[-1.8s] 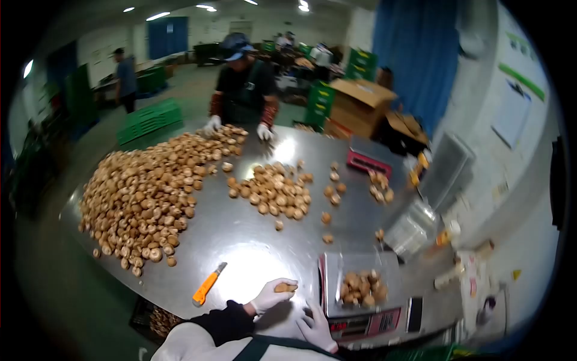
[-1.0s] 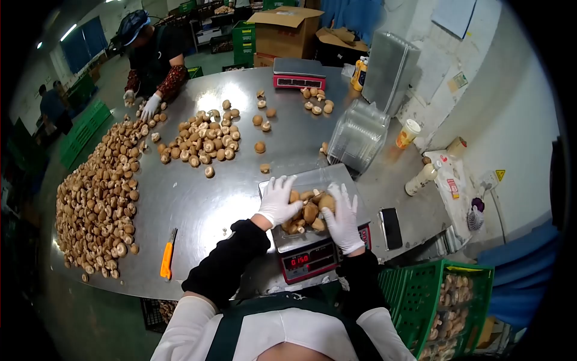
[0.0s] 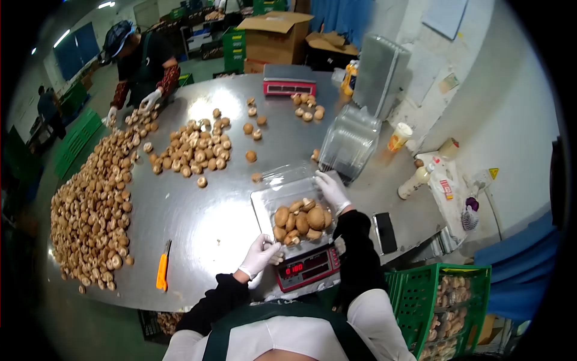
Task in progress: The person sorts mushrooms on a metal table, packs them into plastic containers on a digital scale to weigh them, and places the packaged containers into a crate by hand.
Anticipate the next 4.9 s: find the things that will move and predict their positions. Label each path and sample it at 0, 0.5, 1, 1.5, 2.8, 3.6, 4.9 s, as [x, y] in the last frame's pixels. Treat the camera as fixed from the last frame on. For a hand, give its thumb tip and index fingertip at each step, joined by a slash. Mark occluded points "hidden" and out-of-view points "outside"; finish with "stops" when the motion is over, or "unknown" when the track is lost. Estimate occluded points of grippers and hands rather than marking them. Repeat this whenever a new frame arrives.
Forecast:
clear plastic clamshell container: [301, 219] [290, 221] [286, 224] [296, 259] [467, 287] hidden hidden
left hand: [279, 244]/[274, 243] [262, 248]/[260, 246] [260, 251]/[255, 248] [283, 256]/[281, 225] [309, 272]/[316, 253] [218, 286]/[205, 274] [220, 271]/[188, 256]
right hand: [317, 176]/[315, 171] [321, 235]/[321, 233] [319, 236]/[314, 241] [343, 272]/[342, 267] [475, 294]/[486, 300] [342, 139]/[344, 139] [370, 135]/[367, 134]

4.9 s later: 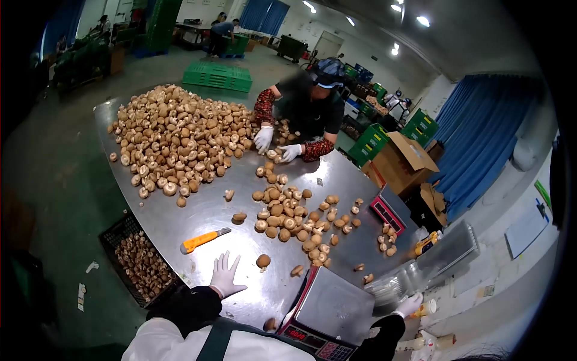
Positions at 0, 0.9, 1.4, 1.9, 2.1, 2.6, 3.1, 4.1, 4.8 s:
clear plastic clamshell container: [397, 285] [347, 302] stops
orange utility knife: [203, 240] [196, 227] [188, 227] stops
handful of brown mushrooms: hidden [275, 228] [275, 228] [281, 230] [281, 231] [284, 231] [340, 271] [349, 301] [349, 301]
brown mushroom: hidden hidden hidden hidden hidden hidden hidden [340, 335] [329, 353]
left hand: [245, 287]/[237, 256] [193, 236]/[194, 220] [252, 224]/[247, 200] [281, 218]/[284, 198] [287, 225]/[293, 212] [297, 221]/[301, 214] [354, 265]/[357, 253] [352, 312]/[358, 304] [300, 359]/outside
right hand: [418, 292]/[416, 291] [255, 339]/[260, 328] [284, 274]/[299, 270] [294, 239]/[308, 234] [290, 224]/[303, 222] [299, 223]/[304, 222] [358, 265]/[365, 261] [378, 307]/[376, 302] [394, 338]/[394, 333]

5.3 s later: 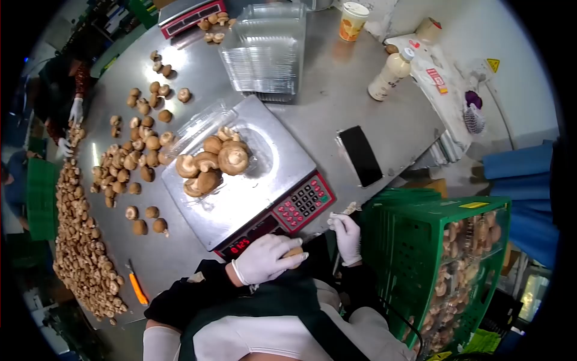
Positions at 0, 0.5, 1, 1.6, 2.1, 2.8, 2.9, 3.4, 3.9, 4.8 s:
brown mushroom: [293, 253] [190, 178] [190, 178] [190, 178] hidden hidden hidden hidden hidden hidden
pair of brown mushrooms: [156, 219] [156, 219] [156, 219] [149, 203] [181, 169] [188, 181] hidden hidden hidden hidden
left hand: [287, 265]/[303, 254] [177, 200]/[163, 175] [168, 231]/[158, 220] [153, 204]/[142, 195] [220, 161]/[210, 135] [176, 199]/[158, 177] [186, 198]/[161, 172] [193, 170]/[183, 148] [145, 193]/[143, 183] [155, 211]/[146, 191]
right hand: [334, 220]/[331, 217] [330, 216]/[326, 211] [290, 236]/[286, 232] [312, 250]/[311, 246] [303, 228]/[301, 224] [244, 171]/[240, 154] [228, 174]/[223, 146] [220, 192]/[213, 161] [287, 192]/[284, 172] [236, 98]/[237, 86]

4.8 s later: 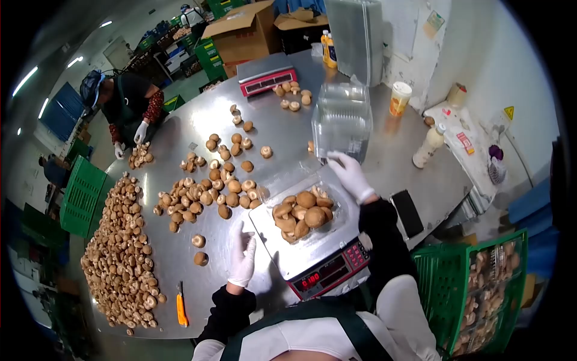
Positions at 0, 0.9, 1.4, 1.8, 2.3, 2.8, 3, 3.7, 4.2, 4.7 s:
clear plastic clamshell container: [302, 214] [300, 227] [360, 297] [487, 322] [501, 300] hidden hidden hidden hidden hidden
clear plastic clamshell container: hidden hidden hidden hidden hidden hidden hidden [333, 131] [325, 230] [330, 226]
handful of brown mushrooms: [302, 214] [300, 227] [360, 297] [485, 324] [501, 300] hidden hidden hidden hidden hidden
left hand: [253, 238]/[244, 220] [269, 249]/[266, 244] [341, 296]/[351, 273] [359, 335]/[388, 302] [325, 290]/[336, 277] [280, 288]/[276, 267] [250, 295]/[242, 281] [233, 311]/[223, 302] [219, 279]/[193, 267] [206, 239]/[204, 230]
right hand: [329, 163]/[328, 153] [339, 247]/[340, 245] [394, 307]/[410, 299] [487, 343]/[489, 327] unknown

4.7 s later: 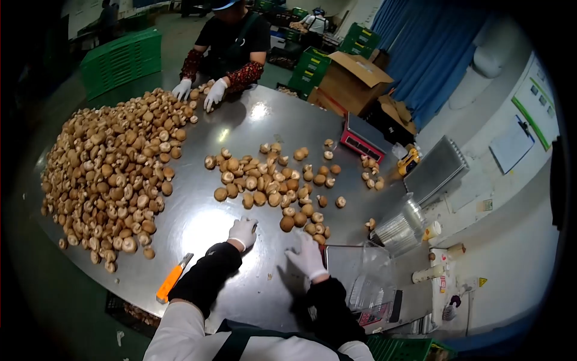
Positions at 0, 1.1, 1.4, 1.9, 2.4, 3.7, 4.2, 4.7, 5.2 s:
handful of brown mushrooms: hidden [285, 221] [326, 246] [389, 291] [392, 293] [377, 288] stops
brown mushroom: hidden hidden hidden hidden hidden [307, 260] [276, 233] [259, 234] [259, 236]
left hand: [254, 234]/[256, 224] [283, 234]/[289, 211] [315, 263]/[327, 231] [376, 300]/[390, 281] [376, 302]/[390, 277] [307, 262]/[316, 253] [284, 240]/[283, 225] [267, 244]/[259, 227] [272, 265]/[257, 246]
right hand: [288, 251]/[298, 232] [282, 230]/[288, 210] [318, 258]/[332, 234] [381, 299]/[395, 283] [394, 300]/[407, 287] [401, 298]/[402, 292] [380, 298]/[389, 286] [382, 294]/[397, 279] [404, 301]/[412, 293]

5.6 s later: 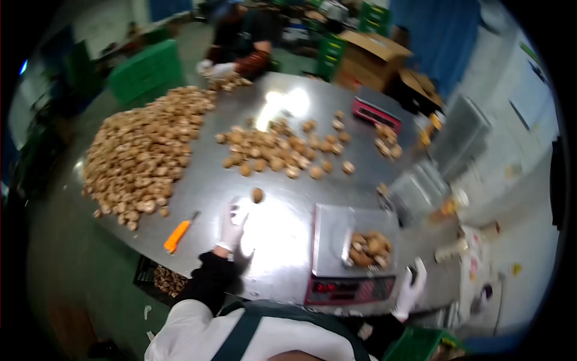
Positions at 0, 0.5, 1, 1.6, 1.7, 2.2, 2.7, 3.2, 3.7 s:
clear plastic clamshell container: [369, 250] [369, 250] [353, 248] [344, 252] [342, 259] [353, 305] hidden hidden hidden
handful of brown mushrooms: [370, 250] [370, 250] [370, 250] [345, 253] [344, 258] [362, 310] hidden hidden hidden
left hand: [248, 215]/[236, 198] [302, 242]/[300, 221] [322, 247]/[321, 249] [310, 262]/[310, 254] [310, 270]/[319, 242] [325, 314]/[349, 297] [342, 312]/[362, 299] [336, 279]/[345, 260] [277, 257]/[274, 237]
right hand: [410, 272]/[418, 261] [414, 247]/[418, 237] [397, 247]/[394, 238] [360, 284]/[364, 281] [359, 289]/[364, 286] [361, 331]/[390, 314] unknown

